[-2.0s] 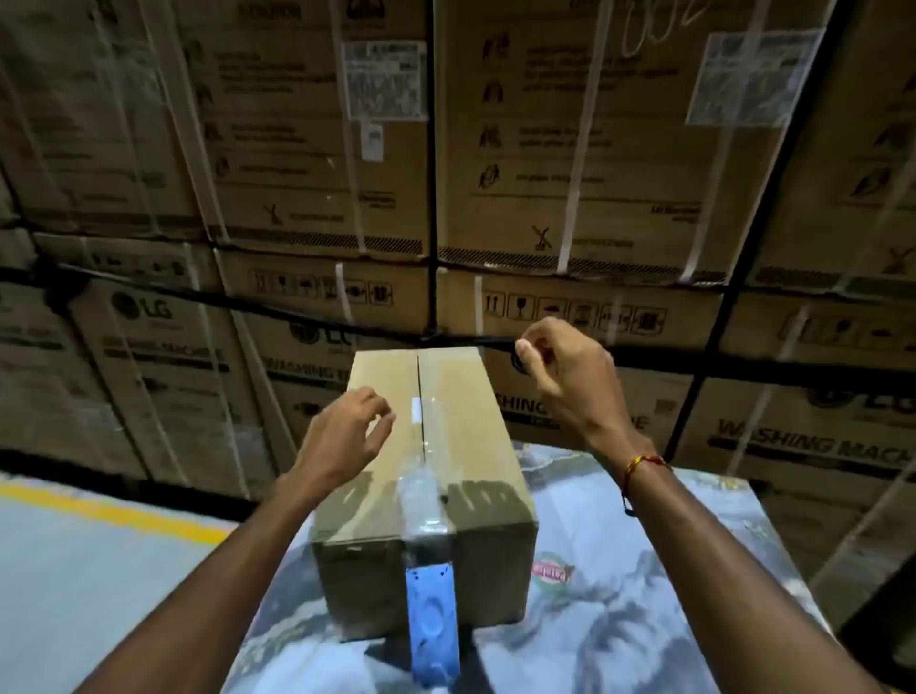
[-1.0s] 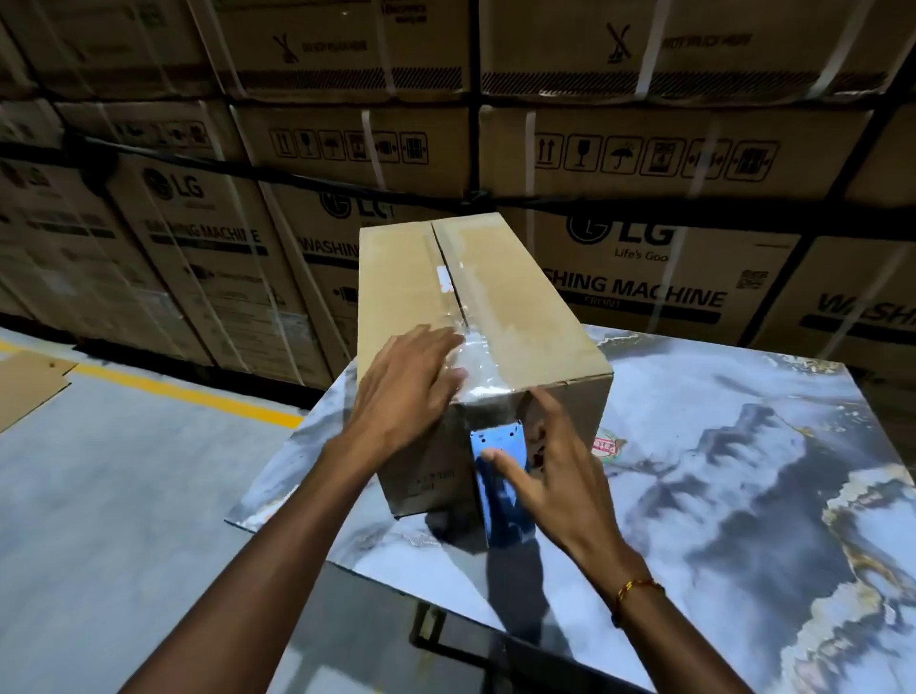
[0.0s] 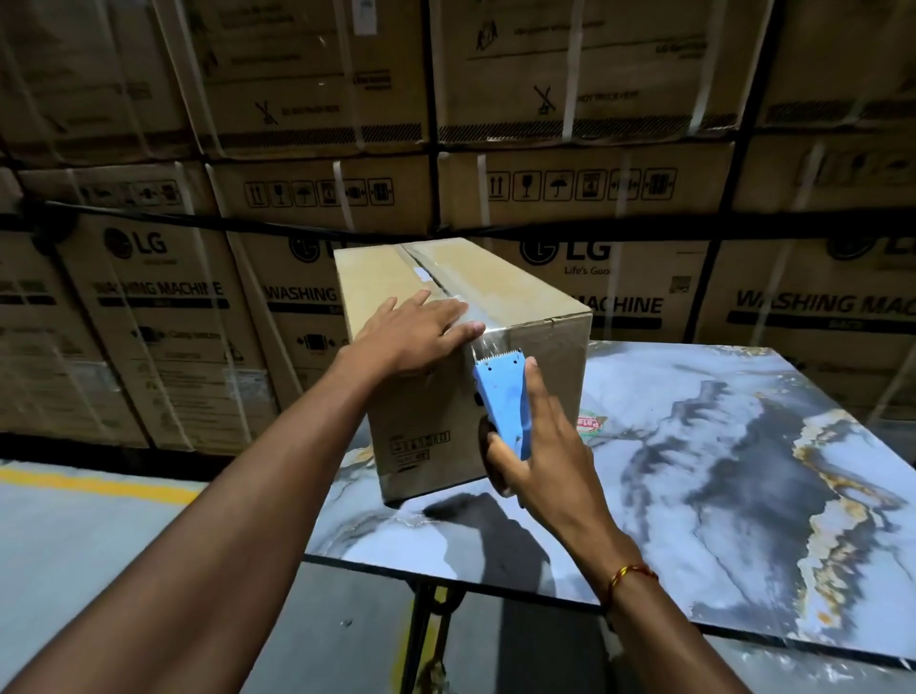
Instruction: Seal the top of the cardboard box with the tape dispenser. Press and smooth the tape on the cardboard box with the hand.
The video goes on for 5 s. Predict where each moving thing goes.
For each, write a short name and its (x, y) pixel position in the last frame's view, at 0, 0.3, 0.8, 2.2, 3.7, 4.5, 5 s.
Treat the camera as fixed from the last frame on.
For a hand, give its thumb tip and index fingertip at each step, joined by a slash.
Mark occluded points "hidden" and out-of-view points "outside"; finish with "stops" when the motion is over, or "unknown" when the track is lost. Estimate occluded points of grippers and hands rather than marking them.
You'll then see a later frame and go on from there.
blue tape dispenser with tape roll: (508, 418) (515, 425) (524, 436) (568, 457) (587, 504) stops
left hand: (477, 324)/(464, 300) (478, 324)/(465, 300) (472, 362)/(464, 300) (482, 353)/(467, 295) (480, 351)/(467, 293) (480, 357)/(468, 292) (481, 359)/(468, 293)
right hand: (492, 437)/(535, 350) (495, 447)/(537, 361) (511, 445)/(524, 366) (555, 471)/(550, 401) (506, 323)/(495, 361) (487, 336)/(488, 374) (517, 344)/(533, 361)

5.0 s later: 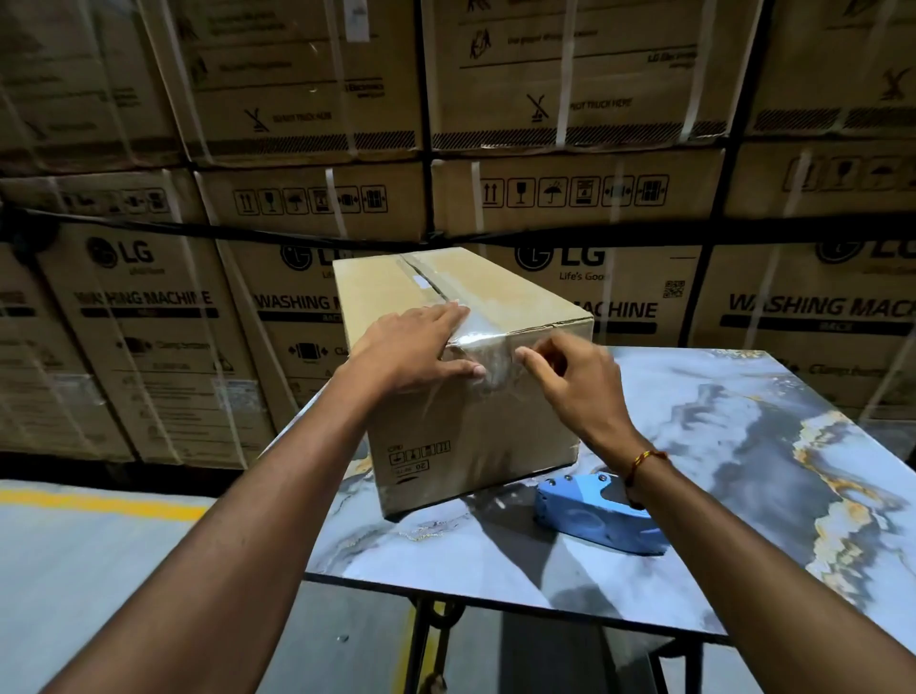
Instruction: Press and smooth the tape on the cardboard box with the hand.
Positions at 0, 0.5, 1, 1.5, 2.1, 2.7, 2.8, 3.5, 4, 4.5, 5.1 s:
left hand: (484, 367)/(468, 300) (468, 374)/(458, 304) (459, 367)/(460, 299) (464, 375)/(457, 301) (456, 374)/(456, 300) (463, 386)/(455, 303) (462, 388)/(455, 305) (460, 370)/(437, 310) (469, 373)/(429, 317) (461, 348)/(425, 324) (446, 352)/(424, 326)
right hand: (520, 352)/(537, 368) (471, 350)/(488, 332) (458, 345)/(492, 337) (475, 339)/(496, 340) (453, 356)/(496, 338) (460, 375)/(499, 338) (458, 388)/(498, 337) (476, 368)/(492, 336) (490, 376)/(491, 333) (480, 350)/(490, 338) (481, 340)/(492, 338)

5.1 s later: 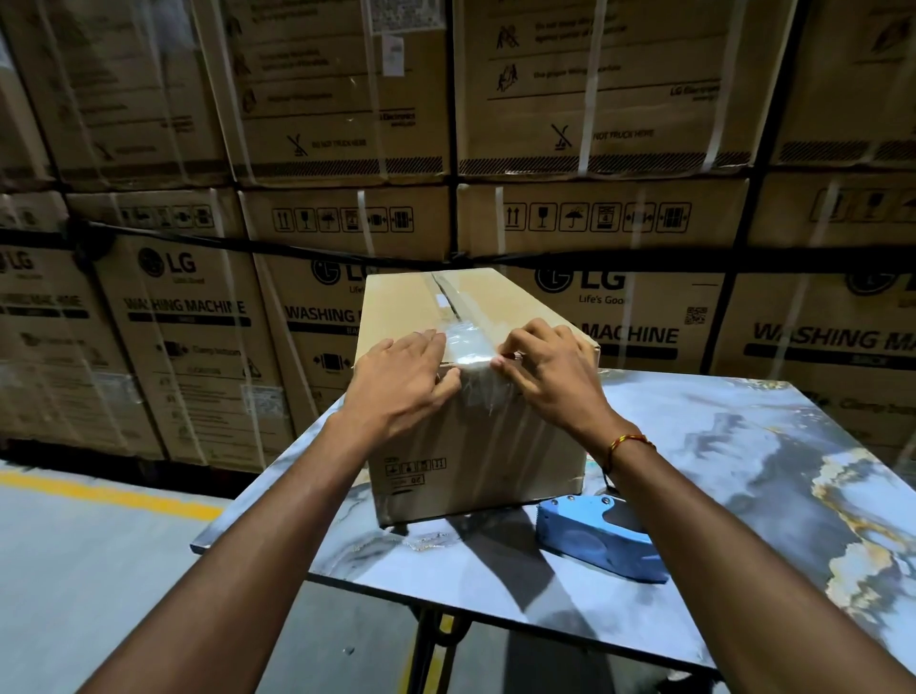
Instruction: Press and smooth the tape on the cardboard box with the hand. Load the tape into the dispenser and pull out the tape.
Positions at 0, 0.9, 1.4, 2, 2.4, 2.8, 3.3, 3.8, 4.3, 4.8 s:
small brown cardboard box: (474, 393) (473, 393) (473, 391) (474, 390) (465, 385) (456, 376) (451, 387) stops
blue tape dispenser with tape roll: (603, 538) (603, 538) (603, 538) (603, 538) (603, 538) (603, 538) (603, 538) (600, 538) (661, 545) (677, 566)
left hand: (458, 367)/(439, 342) (466, 411)/(440, 347) (484, 383)/(471, 345) (496, 329)/(473, 347) (461, 367)/(444, 337) (444, 370)/(430, 328) (486, 446)/(485, 428) (540, 534)/(544, 527) (629, 609)/(633, 618) (612, 599)/(613, 594)
right hand: (493, 358)/(503, 357) (482, 389)/(506, 359) (500, 402)/(512, 341) (509, 401)/(516, 334) (493, 387)/(509, 334) (483, 387)/(496, 333) (577, 477)/(578, 462) (639, 549)/(619, 526) (695, 579)/(681, 561) (707, 612)/(706, 585)

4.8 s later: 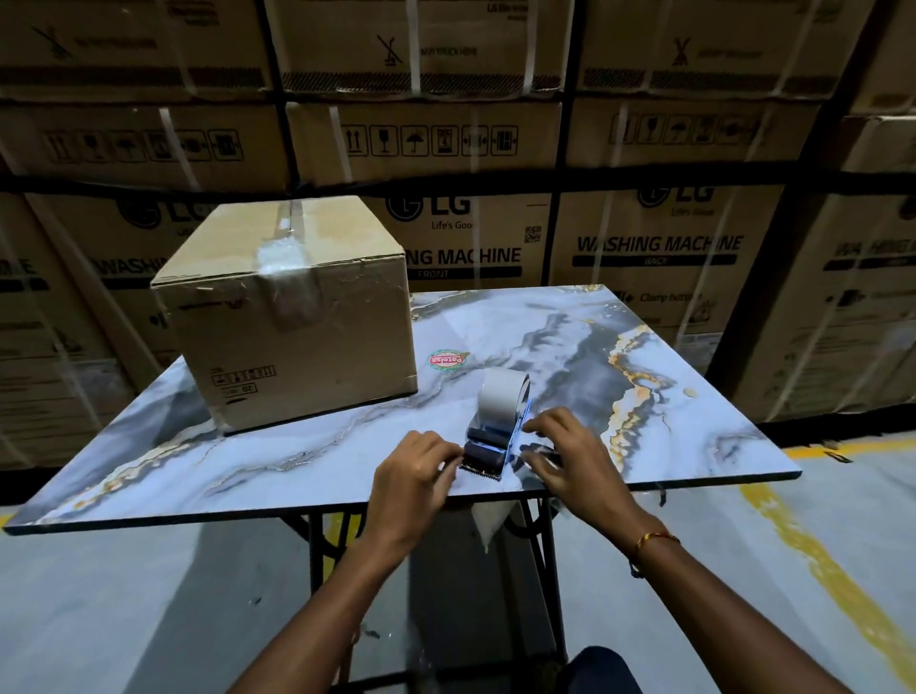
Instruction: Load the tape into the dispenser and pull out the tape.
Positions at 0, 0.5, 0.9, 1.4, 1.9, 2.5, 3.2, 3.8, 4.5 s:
left hand: (455, 464)/(455, 459) (497, 404)/(508, 352) (494, 422)/(490, 360) (498, 402)/(492, 364) (497, 383)/(492, 359) (492, 461)/(490, 462) (486, 453)/(487, 459) (486, 453)/(489, 462) (492, 461)/(483, 460)
right hand: (524, 454)/(523, 435) (499, 461)/(500, 451) (520, 454)/(516, 450) (515, 455)/(519, 460) (525, 476)/(528, 480) (515, 458)/(515, 464) (534, 455)/(534, 449) (522, 460)/(520, 465) (522, 462)/(522, 468)

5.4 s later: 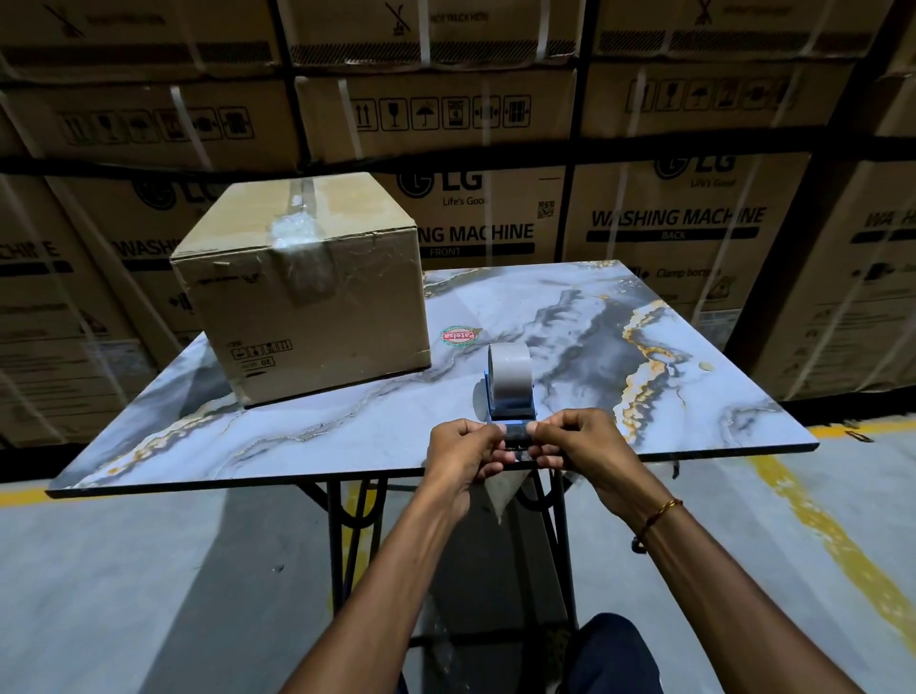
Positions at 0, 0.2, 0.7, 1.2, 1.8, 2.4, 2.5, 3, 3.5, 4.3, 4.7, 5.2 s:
left hand: (506, 427)/(499, 434) (506, 429)/(498, 434) (506, 433)/(499, 435) (504, 436)/(496, 437) (501, 442)/(479, 435) (502, 444)/(483, 436) (502, 445)/(483, 436) (501, 444)/(484, 436) (498, 445)/(484, 436) (507, 433)/(498, 431) (489, 444)/(496, 439) (504, 445)/(495, 441)
right hand: (529, 428)/(534, 437) (527, 430)/(537, 437) (526, 432)/(538, 438) (526, 439)/(556, 424) (519, 430)/(544, 421) (522, 445)/(544, 421) (528, 444)/(542, 422) (515, 436)/(539, 420) (551, 438)/(549, 423) (523, 431)/(528, 434) stops

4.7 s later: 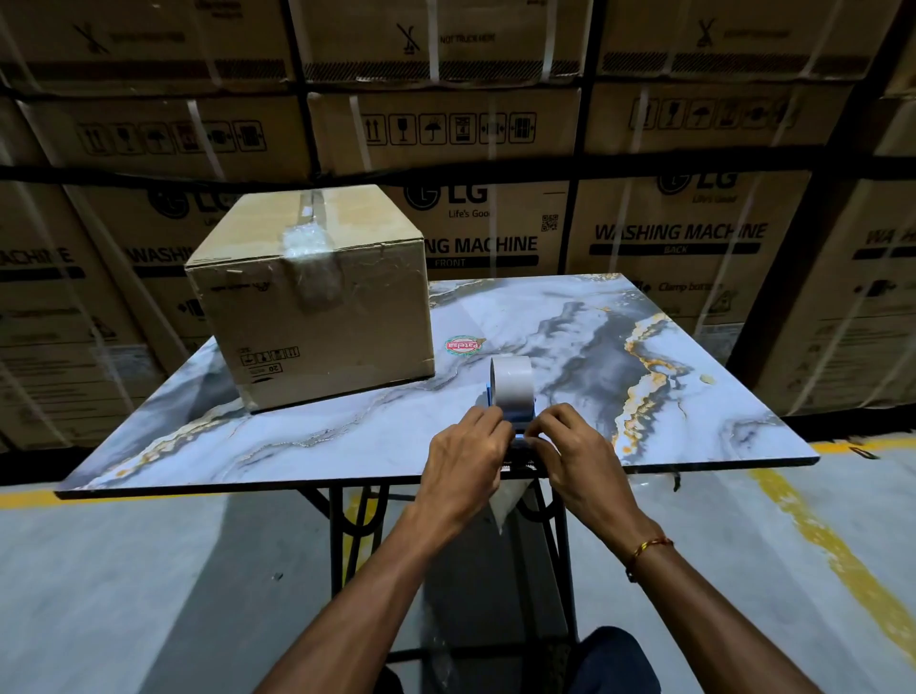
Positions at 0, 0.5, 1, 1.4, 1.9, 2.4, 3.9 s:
blue tape dispenser with tape roll: (511, 408) (512, 407) (512, 409) (512, 410) (514, 414) (534, 414) (616, 344)
left hand: (491, 453)/(498, 448) (506, 454)/(497, 450) (507, 463)/(486, 460) (491, 410)/(484, 428) (509, 445)/(496, 443) (506, 406)/(513, 398) (572, 332)/(580, 331)
right hand: (531, 435)/(536, 441) (528, 439)/(533, 439) (540, 447)/(540, 444) (535, 395)/(537, 398) (523, 416)/(518, 408) (543, 406)/(545, 408) (604, 322)/(613, 326)

